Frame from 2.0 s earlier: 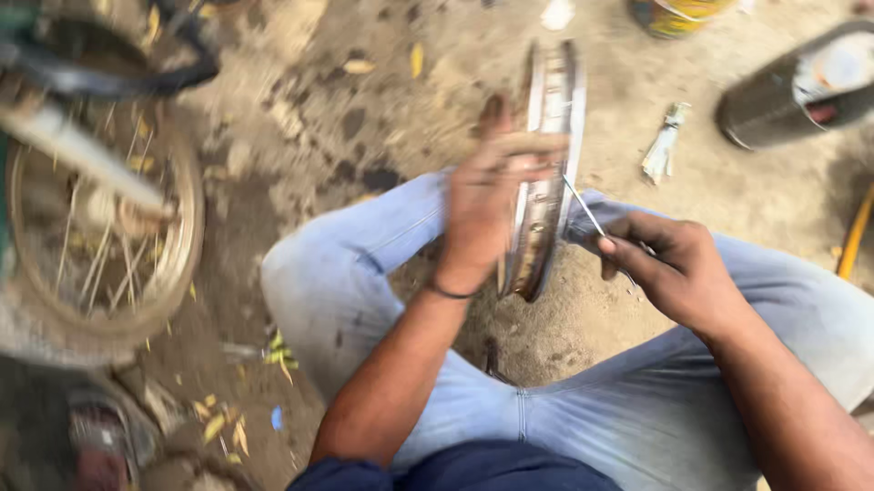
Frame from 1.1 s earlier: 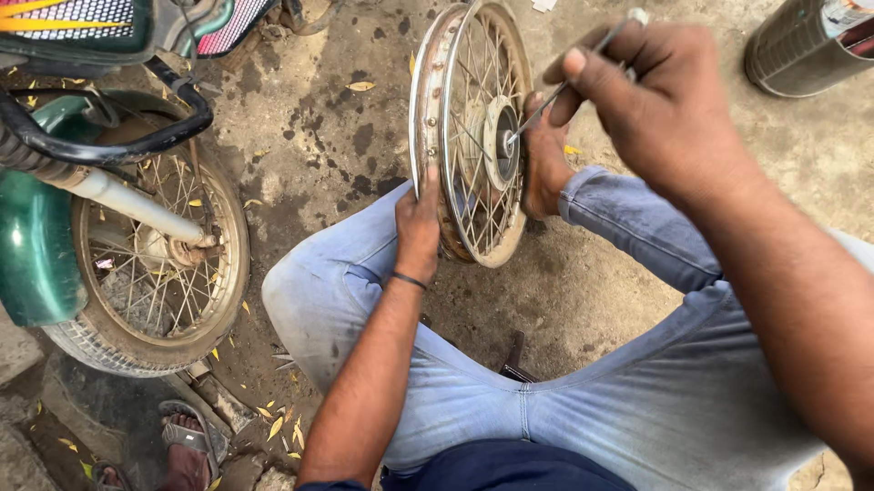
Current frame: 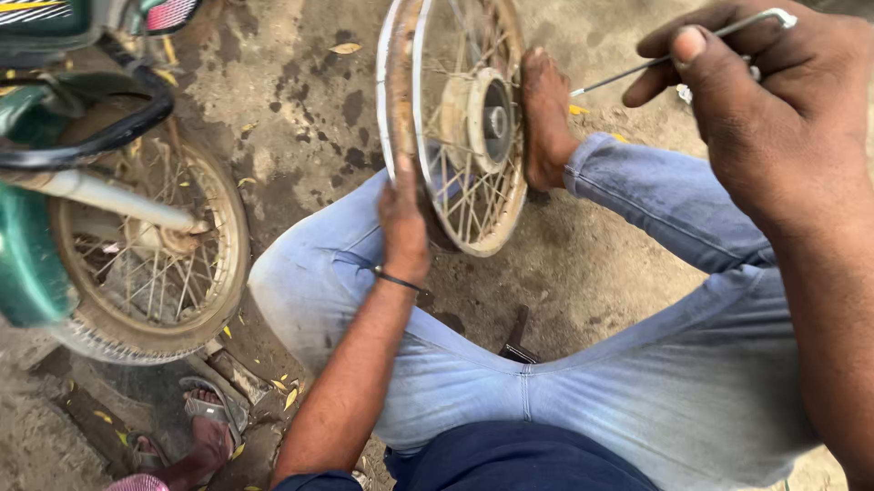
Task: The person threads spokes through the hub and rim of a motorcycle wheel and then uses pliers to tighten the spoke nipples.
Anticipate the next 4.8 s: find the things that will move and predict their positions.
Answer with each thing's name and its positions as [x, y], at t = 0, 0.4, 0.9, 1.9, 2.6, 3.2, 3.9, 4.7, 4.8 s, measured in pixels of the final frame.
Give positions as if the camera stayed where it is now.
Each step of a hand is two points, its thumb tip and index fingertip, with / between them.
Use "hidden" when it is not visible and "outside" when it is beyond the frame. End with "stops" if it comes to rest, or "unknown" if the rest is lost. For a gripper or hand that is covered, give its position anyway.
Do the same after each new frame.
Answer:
rusty spoked wheel rim with hub: [456, 120] [468, 128] [457, 123] [446, 134] [445, 136] [453, 128] [476, 165] [483, 176] [479, 164]
single silver spoke with bent end: [669, 57] [626, 93] [519, 86] [493, 105] [505, 102] [503, 107] [552, 126] stops
flat metal spoke wrench: [751, 72] [680, 90] hidden hidden hidden hidden [516, 84] [491, 96] [546, 119]
left hand: [404, 165]/[420, 164] [425, 156]/[449, 169] [381, 131]/[406, 155] [386, 130]/[405, 163] [395, 152]/[415, 156] [422, 124]/[435, 153] [458, 129]/[471, 138] [463, 150]/[479, 154] [449, 150]/[460, 148]
right hand: [691, 47]/[663, 61] [621, 66]/[617, 73] [544, 43]/[536, 55] [518, 82]/[520, 94] [542, 67]/[550, 84] [498, 107]/[491, 89] [532, 101]/[516, 65] [484, 117]/[493, 97] [508, 140]/[527, 138]

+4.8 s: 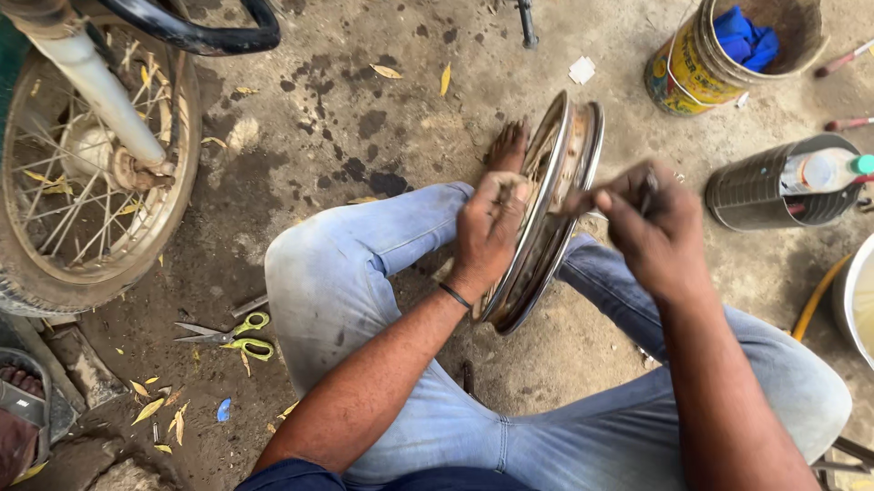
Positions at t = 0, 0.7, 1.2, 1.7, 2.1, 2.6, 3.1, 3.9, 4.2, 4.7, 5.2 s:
rusty spoked wheel rim with hub: [542, 213] [532, 199] [521, 204] [523, 202] [518, 199] [521, 199] [536, 191] [538, 192] [543, 194] [545, 214] [546, 203]
flat metal spoke wrench: [642, 198] [633, 298] [552, 226] [531, 202] [536, 193] [536, 207] [534, 214] [512, 213] [585, 193] [604, 195] [567, 199]
left hand: [524, 191]/[525, 194] [515, 176]/[517, 168] [501, 154]/[501, 180] [504, 165]/[508, 190] [504, 165]/[512, 187] [511, 167]/[510, 181] [511, 161]/[508, 170] [494, 156]/[498, 161] [514, 162]/[510, 128] [544, 144]/[548, 148] [527, 161]/[530, 172]
right hand: [603, 202]/[615, 206] [615, 293]/[611, 271] [567, 229]/[559, 221] [542, 204]/[535, 201] [549, 185]/[541, 179] [553, 211]/[557, 195] [545, 221]/[545, 221] [511, 243]/[512, 231] [590, 217]/[590, 194] [622, 216]/[611, 200] [595, 208]/[586, 202]

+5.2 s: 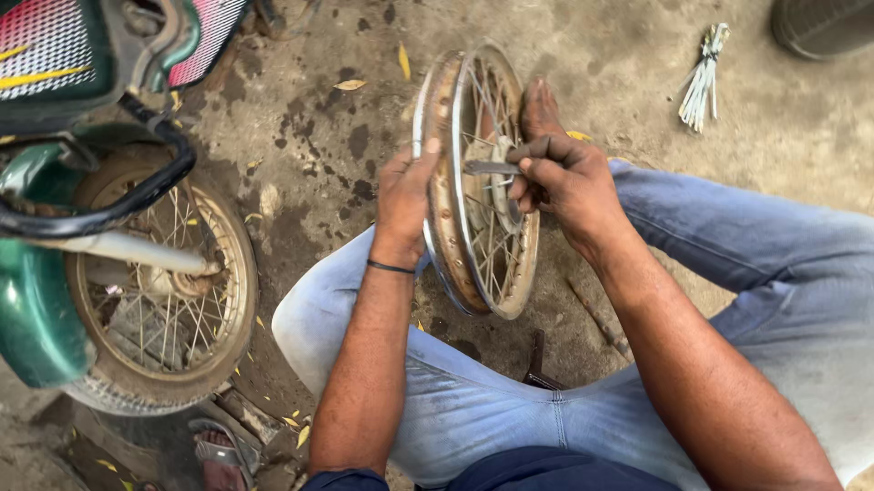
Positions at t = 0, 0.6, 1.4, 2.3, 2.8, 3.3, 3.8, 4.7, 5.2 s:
rusty spoked wheel rim with hub: [475, 180] [482, 200] [553, 152] [538, 200] [540, 202] [524, 229] [537, 217] [492, 198] [496, 185]
flat metal spoke wrench: [492, 168] [510, 168] hidden [600, 135] [586, 110] [569, 138] [573, 109] [516, 174] [515, 185]
left hand: [429, 152]/[446, 156] [467, 150]/[430, 108] [563, 111]/[572, 116] [530, 136]/[536, 165] [523, 141]/[497, 121] [503, 165]/[458, 110] [527, 164]/[543, 183] [470, 153]/[474, 182] [470, 145]/[479, 171]
right hand: [526, 163]/[514, 161] [524, 156]/[511, 157] [505, 145]/[489, 145] [628, 75]/[610, 59] [580, 35]/[548, 54] [566, 57]/[528, 101] [565, 23]/[561, 79] [516, 184]/[515, 165] [503, 203]/[498, 169]

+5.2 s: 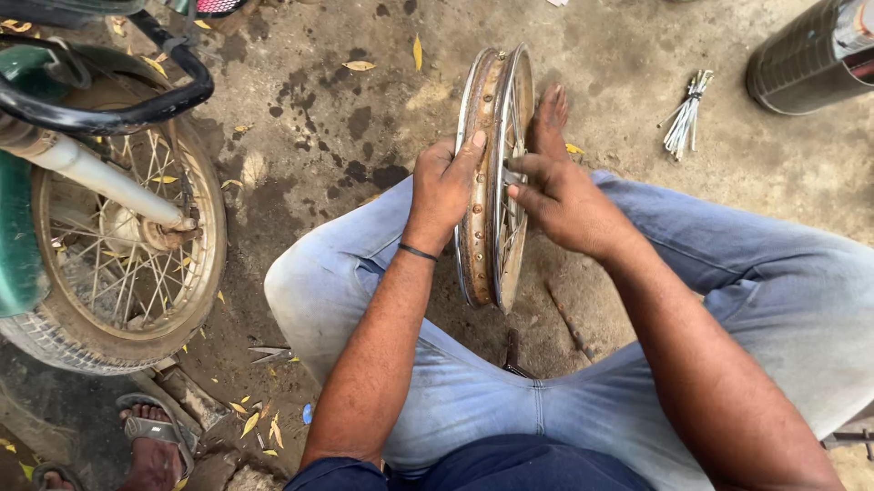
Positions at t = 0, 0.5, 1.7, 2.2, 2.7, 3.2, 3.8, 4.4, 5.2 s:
rusty spoked wheel rim with hub: [493, 177] [491, 172] [495, 172] [495, 172] [522, 165] [513, 170] [515, 169] [520, 168] [544, 160]
single silver spoke with bent end: hidden hidden hidden [520, 192] [538, 200] [546, 197] [548, 194] [535, 192] [512, 178]
flat metal spoke wrench: [513, 177] [510, 177] [464, 166] [445, 166] [449, 135] hidden hidden hidden hidden
left hand: [477, 134]/[479, 162] [482, 139]/[478, 139] [482, 131]/[486, 131] [406, 112]/[435, 143] [467, 121]/[469, 136] [484, 133]/[482, 145] [485, 137]/[488, 144] [494, 136]/[497, 144] [500, 137]/[505, 146]
right hand: [499, 192]/[500, 160] [516, 192]/[505, 178] [498, 193]/[495, 164] [536, 182]/[541, 171] [579, 210]/[579, 207] [594, 175]/[588, 193] [639, 167]/[592, 199] [620, 150]/[588, 199] [556, 166]/[544, 203]

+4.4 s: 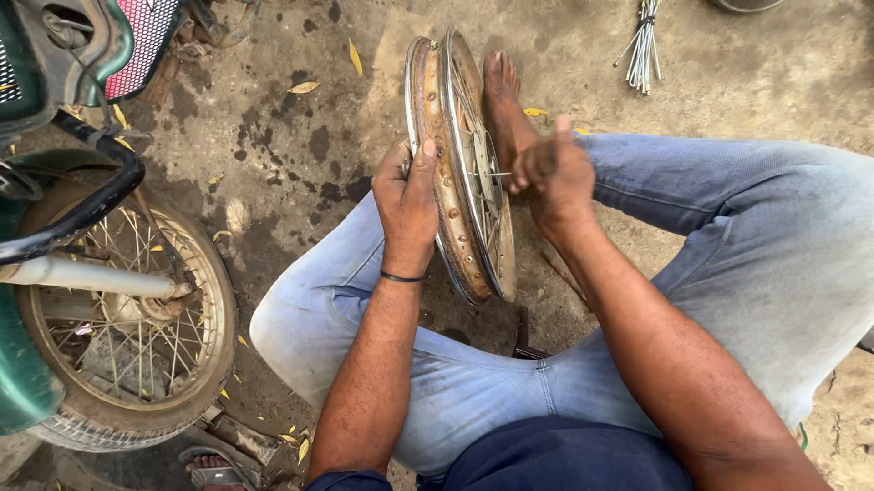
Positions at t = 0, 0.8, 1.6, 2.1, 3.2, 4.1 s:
rusty spoked wheel rim with hub: [460, 166] [486, 150] [464, 166] [460, 166] [480, 208] [469, 115]
single silver spoke with bent end: [498, 175] [478, 164] [474, 175] [471, 175] [494, 201] [499, 113]
left hand: [424, 141]/[435, 145] [432, 139]/[446, 143] [443, 154]/[432, 155] [434, 155]/[427, 159] [439, 138]/[445, 135] [448, 32]/[432, 49]
right hand: [565, 115]/[548, 173] [507, 146]/[508, 186] [497, 166]/[508, 160] [515, 175]/[513, 185] [528, 170]/[570, 139] [663, 143]/[659, 152]

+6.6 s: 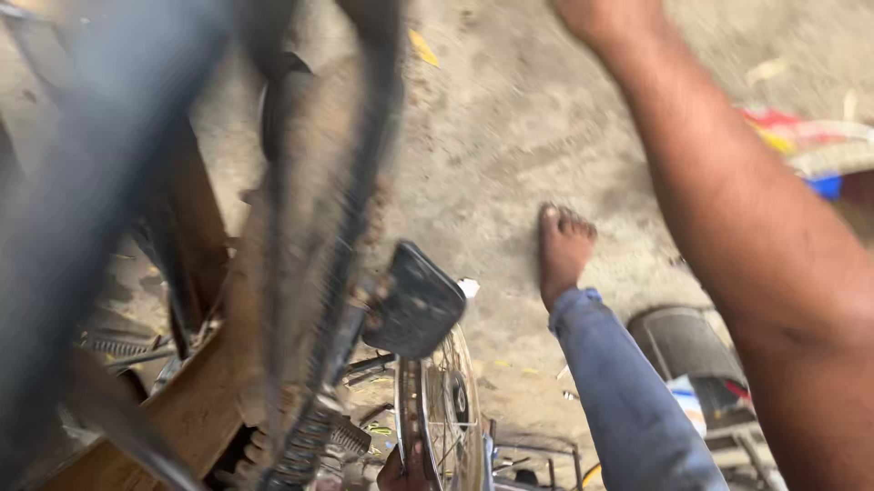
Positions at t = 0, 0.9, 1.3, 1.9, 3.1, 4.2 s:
rusty spoked wheel rim with hub: [440, 409] [492, 334] [410, 472] outside [377, 460] [383, 451]
single silver spoke with bent end: hidden [510, 373] outside outside [395, 475] [392, 466]
yellow-handled pliers: hidden [561, 435] outside outside [468, 471] [467, 457]
left hand: [415, 443]/[415, 431] [442, 393]/[437, 402] outside outside [333, 479]/[356, 446] [330, 490]/[337, 424]
right hand: [532, 17]/[562, 2] [546, 449]/[550, 425] outside outside [446, 468]/[457, 454] [429, 457]/[441, 439]

